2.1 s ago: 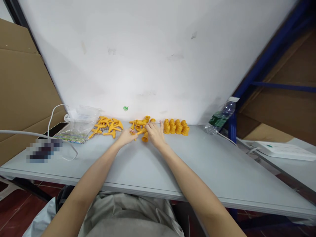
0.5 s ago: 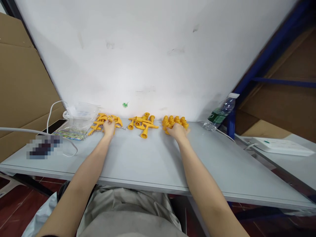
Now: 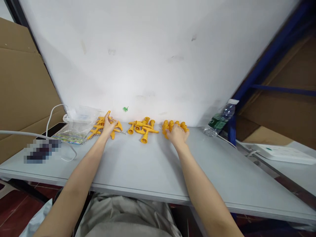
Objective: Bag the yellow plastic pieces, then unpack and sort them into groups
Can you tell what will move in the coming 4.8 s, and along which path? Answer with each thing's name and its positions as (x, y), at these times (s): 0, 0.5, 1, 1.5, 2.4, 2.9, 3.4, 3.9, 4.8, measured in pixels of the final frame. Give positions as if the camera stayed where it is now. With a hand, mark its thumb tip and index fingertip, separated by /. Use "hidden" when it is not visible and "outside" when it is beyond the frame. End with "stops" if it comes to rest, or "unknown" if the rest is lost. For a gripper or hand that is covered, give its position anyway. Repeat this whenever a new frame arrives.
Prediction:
yellow T-handle corkscrew: (133, 123) (133, 123) (133, 123) (133, 123) (143, 120) (143, 118) (134, 125) (134, 131) (119, 120)
yellow plastic cap: (131, 130) (131, 130) (131, 130) (131, 130) (149, 127) (147, 128) (145, 129) (144, 132) (187, 125)
right hand: (167, 129)/(172, 128) (163, 129)/(162, 127) (159, 129)/(158, 129) (159, 130)/(157, 130) (144, 127)/(138, 130) (144, 127)/(142, 128) (142, 132)/(140, 131) (147, 129)/(143, 128) (183, 124)/(187, 124)

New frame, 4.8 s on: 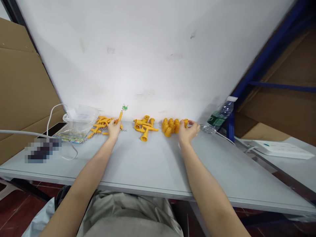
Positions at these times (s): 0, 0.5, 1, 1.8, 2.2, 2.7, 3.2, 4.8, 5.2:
yellow T-handle corkscrew: (119, 118) (117, 120) (112, 117) hidden hidden hidden hidden hidden hidden
yellow plastic cap: (186, 122) (174, 133) stops
yellow T-handle corkscrew: (149, 128) (149, 128) (149, 128) (149, 128) (149, 128) (151, 124) (135, 121) (115, 121) (114, 119)
yellow plastic cap: (144, 137) (144, 137) (144, 137) (144, 137) (143, 138) (149, 131) (145, 127) (178, 120) (182, 132)
left hand: (121, 120)/(119, 119) (121, 122)/(119, 120) (115, 118)/(116, 115) (119, 122)/(117, 121) (117, 123)/(117, 123) (115, 122)/(118, 121) (133, 129)/(137, 122) (116, 123)/(117, 120) unknown
right hand: (183, 122)/(186, 122) (172, 127)/(178, 128) (172, 128)/(176, 126) (162, 126)/(160, 122) (142, 133)/(141, 132) (145, 131)/(146, 130) (145, 132)/(139, 125) (175, 120)/(178, 118) (184, 131)/(185, 130)

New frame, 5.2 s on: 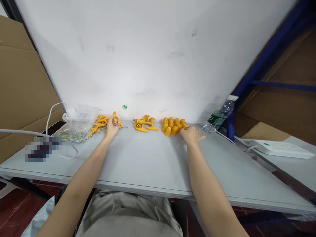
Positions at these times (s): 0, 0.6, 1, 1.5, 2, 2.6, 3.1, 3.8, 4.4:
yellow T-handle corkscrew: hidden hidden hidden hidden hidden (145, 118) (133, 125) (133, 129) (132, 129)
yellow plastic cap: hidden hidden hidden hidden hidden (151, 115) (147, 129) (144, 130) (143, 130)
right hand: (184, 130)/(185, 130) (179, 133)/(181, 130) (176, 124)/(175, 122) (159, 125)/(157, 122) (142, 125)/(138, 118) (149, 118)/(149, 113) (141, 128)/(142, 126) (143, 131)/(140, 127) (143, 129)/(140, 125)

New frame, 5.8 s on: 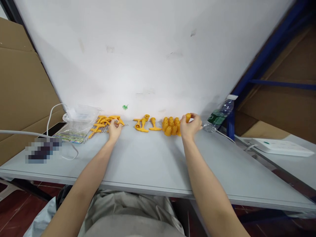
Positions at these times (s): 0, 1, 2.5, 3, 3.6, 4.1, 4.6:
yellow T-handle corkscrew: (117, 122) (113, 113) (112, 117) hidden hidden hidden hidden
yellow plastic cap: (189, 117) (186, 130) (186, 132) stops
yellow T-handle corkscrew: (138, 120) (138, 120) (134, 120) (131, 119) (130, 127) (130, 127) (119, 121)
yellow plastic cap: (138, 126) (138, 126) (140, 124) (142, 123) (142, 127) (142, 127) (147, 123)
left hand: (119, 124)/(119, 122) (115, 116)/(116, 112) (117, 123)/(115, 119) (131, 124)/(134, 117) (130, 128)/(131, 123) (130, 128)/(131, 123) (122, 123)/(122, 119)
right hand: (184, 117)/(188, 115) (192, 127)/(192, 126) (139, 124)/(138, 120) (145, 125)/(141, 120) (141, 128)/(140, 124) (141, 129)/(140, 125) (146, 127)/(144, 125)

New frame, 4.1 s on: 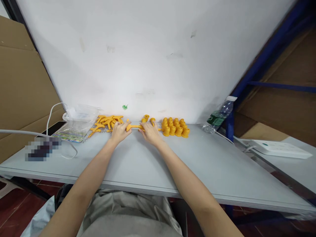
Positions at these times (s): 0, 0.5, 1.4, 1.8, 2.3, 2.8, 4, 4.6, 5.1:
yellow T-handle corkscrew: (129, 127) (119, 121) (102, 116) (105, 116) hidden hidden hidden hidden hidden
yellow plastic cap: (141, 127) (146, 123) (150, 122) (166, 125) (167, 135) hidden (169, 135) stops
yellow T-handle corkscrew: (143, 130) (143, 130) (143, 130) (143, 130) (143, 130) (143, 130) (138, 124) (130, 128) (131, 130)
yellow plastic cap: (144, 122) (144, 122) (144, 122) (144, 122) (144, 122) (144, 122) (145, 125) (142, 129) (142, 129)
left hand: (129, 128)/(131, 123) (121, 122)/(121, 119) (106, 122)/(109, 116) (106, 118)/(108, 117) (111, 116)/(109, 114) (134, 123)/(138, 121) (134, 125)/(140, 125) (129, 129)/(131, 123) (130, 130)/(132, 125)
right hand: (140, 129)/(139, 125) (145, 127)/(144, 125) (148, 126)/(146, 122) (165, 126)/(165, 125) (168, 131)/(169, 127) (165, 121)/(166, 120) (146, 126)/(142, 121) (142, 130)/(140, 129) (142, 130)/(141, 128)

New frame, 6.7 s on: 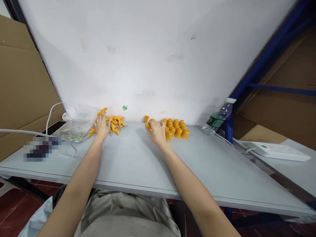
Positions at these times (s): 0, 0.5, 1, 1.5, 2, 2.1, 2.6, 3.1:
yellow T-handle corkscrew: (102, 113) (105, 119) hidden hidden hidden hidden hidden hidden
yellow plastic cap: (149, 125) (166, 118) (177, 138) stops
yellow corkscrew with cap: (146, 119) (146, 119) (146, 119) (146, 119) (146, 117) (146, 117) (143, 108) (137, 121)
left hand: (110, 120)/(105, 112) (113, 124)/(108, 120) (111, 123)/(110, 119) (111, 123)/(111, 119) (112, 122)/(115, 119) (112, 122)/(115, 119) (116, 121)/(118, 118) (135, 131)/(134, 121)
right hand: (148, 126)/(147, 125) (163, 118)/(166, 118) (175, 132)/(177, 132) (171, 121)/(170, 120) (145, 124)/(144, 120) (143, 122)/(143, 120) (142, 108)/(141, 103) (134, 123)/(136, 117)

